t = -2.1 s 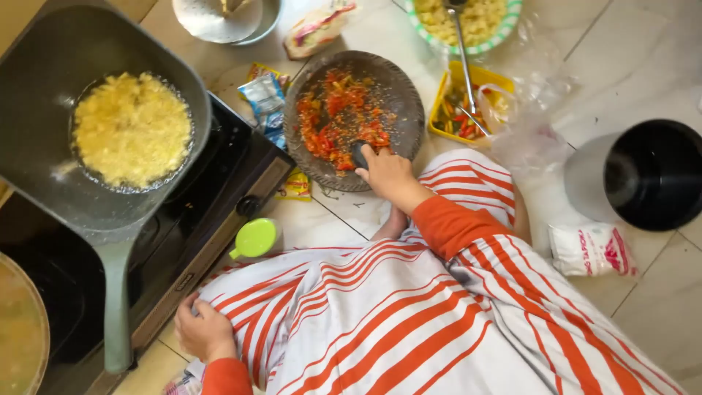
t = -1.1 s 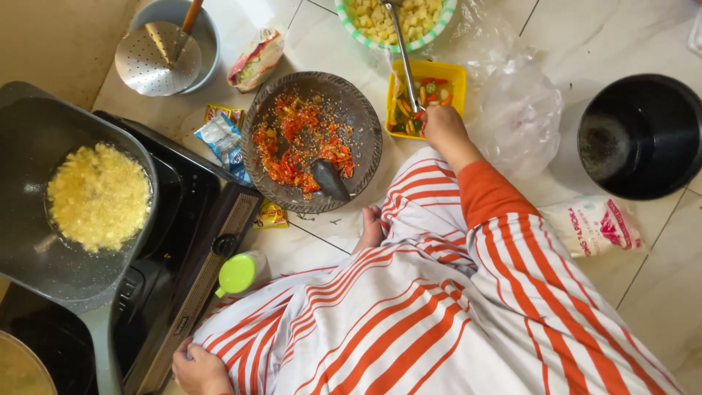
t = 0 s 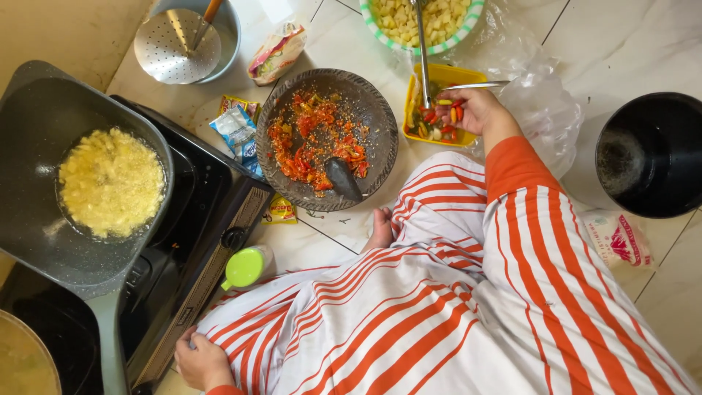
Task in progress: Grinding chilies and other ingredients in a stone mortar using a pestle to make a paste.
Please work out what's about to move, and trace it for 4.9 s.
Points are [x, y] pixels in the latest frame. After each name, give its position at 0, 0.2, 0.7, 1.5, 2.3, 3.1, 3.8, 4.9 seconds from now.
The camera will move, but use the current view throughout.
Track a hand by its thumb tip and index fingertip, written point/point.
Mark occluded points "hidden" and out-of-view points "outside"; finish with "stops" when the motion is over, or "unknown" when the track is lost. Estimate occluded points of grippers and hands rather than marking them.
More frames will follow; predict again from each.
handful of red and yellow chilies: [452, 111] [438, 117] [433, 113] [326, 140] stops
small red chilies: hidden hidden hidden hidden hidden [456, 89] [296, 155] hidden
right hand: [451, 95]/[441, 96] [436, 114]/[434, 107] [433, 127]/[431, 119] [359, 116]/[357, 104] [439, 102]/[435, 97] [450, 93]/[448, 92] [457, 98]/[453, 98] [456, 99]/[458, 89]

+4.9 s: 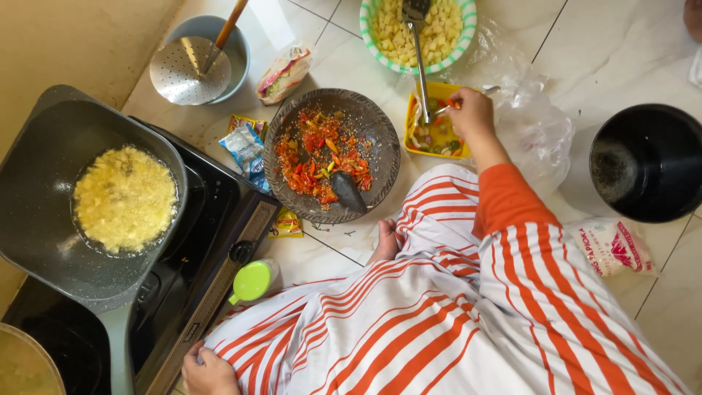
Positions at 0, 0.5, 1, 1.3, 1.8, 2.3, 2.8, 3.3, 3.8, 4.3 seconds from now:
metal spoon: [458, 103] [466, 90] [466, 90] [466, 90] [464, 97] [436, 103] [473, 94] stops
small red chili: [454, 105] [341, 136] stops
right hand: [451, 112]/[452, 102] [412, 101]/[401, 99] [442, 121]/[449, 101] [453, 121]/[449, 116] [450, 114]/[453, 113] [449, 95]/[447, 93] [426, 90]/[424, 91] [449, 140]/[452, 141] [451, 141]/[443, 135] [419, 127]/[417, 109]

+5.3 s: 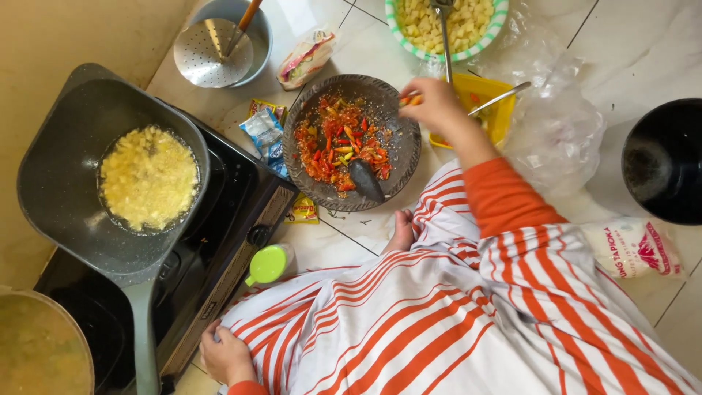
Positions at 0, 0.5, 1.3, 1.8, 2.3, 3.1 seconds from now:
metal spoon: [496, 100] [474, 105] stops
left hand: [216, 330]/[220, 324] [211, 336]/[214, 332] stops
right hand: [404, 115]/[403, 98] [487, 67]/[481, 57] [461, 104]/[451, 96] [442, 154]/[440, 150] [454, 101]/[453, 98] [435, 94]/[428, 96]

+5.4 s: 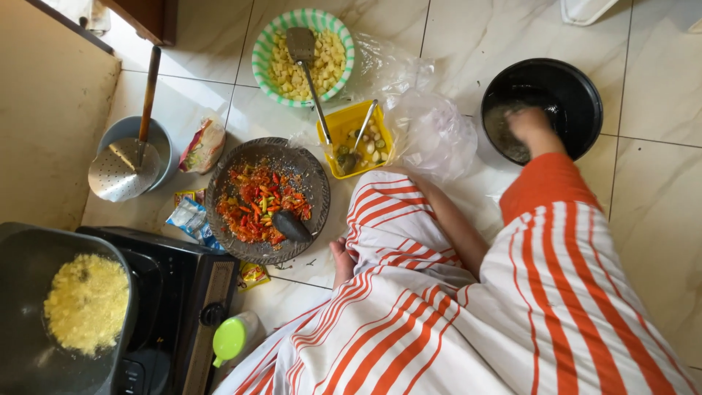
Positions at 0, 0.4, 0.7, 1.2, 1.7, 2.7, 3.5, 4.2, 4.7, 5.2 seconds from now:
dark stone pestle: [292, 226] [292, 226] [292, 226] [291, 225] [280, 228] [252, 212] [245, 208] [267, 218] [261, 209] [238, 205]
right hand: [507, 118]/[513, 126] [527, 125]/[529, 121] [509, 103]/[501, 93] [305, 230]/[302, 207] [290, 230]/[295, 211] [265, 214]/[263, 193] [255, 208]/[259, 190] [278, 220]/[272, 205] [270, 211]/[268, 197] [240, 206]/[243, 192]

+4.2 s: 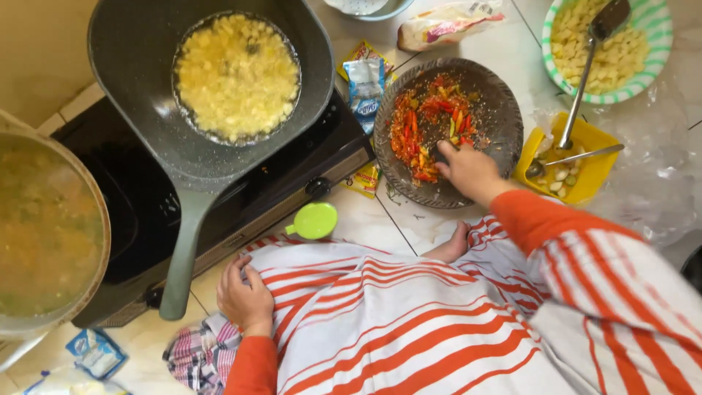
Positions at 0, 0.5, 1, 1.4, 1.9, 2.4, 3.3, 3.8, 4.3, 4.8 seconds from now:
dark stone pestle: [442, 156] [442, 142] [431, 121] [423, 114] [429, 114] [439, 132] [445, 135] [433, 137] [434, 145] [424, 121]
right hand: [438, 164]/[444, 145] [437, 147]/[443, 133] [423, 121]/[430, 108] [421, 128]/[428, 109] [425, 124]/[434, 106] [436, 140]/[442, 123] [436, 147]/[432, 127] [429, 151]/[435, 130] [427, 157]/[432, 138] [423, 132]/[430, 118]

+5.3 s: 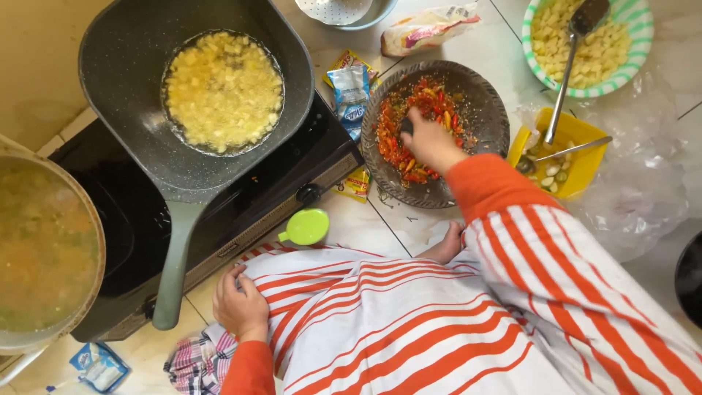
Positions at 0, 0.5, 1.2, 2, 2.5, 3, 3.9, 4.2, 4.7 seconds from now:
dark stone pestle: [408, 126] [401, 139] [420, 116] [435, 109] [427, 126] [431, 123] [425, 146] [427, 143] [412, 151]
left hand: [239, 278]/[245, 271] [241, 278]/[247, 271] [242, 279]/[247, 272] [241, 275]/[247, 270] [241, 274]/[246, 269] [255, 268]/[259, 261] [258, 273]/[261, 267] [253, 278]/[258, 273] [246, 271]/[251, 267]
right hand: [408, 138]/[416, 122] [406, 146]/[411, 130] [418, 125]/[428, 109] [438, 111]/[442, 100] [426, 133]/[432, 118] [428, 136]/[437, 122] [425, 154]/[436, 140] [425, 152]/[437, 138] [407, 159]/[416, 144]

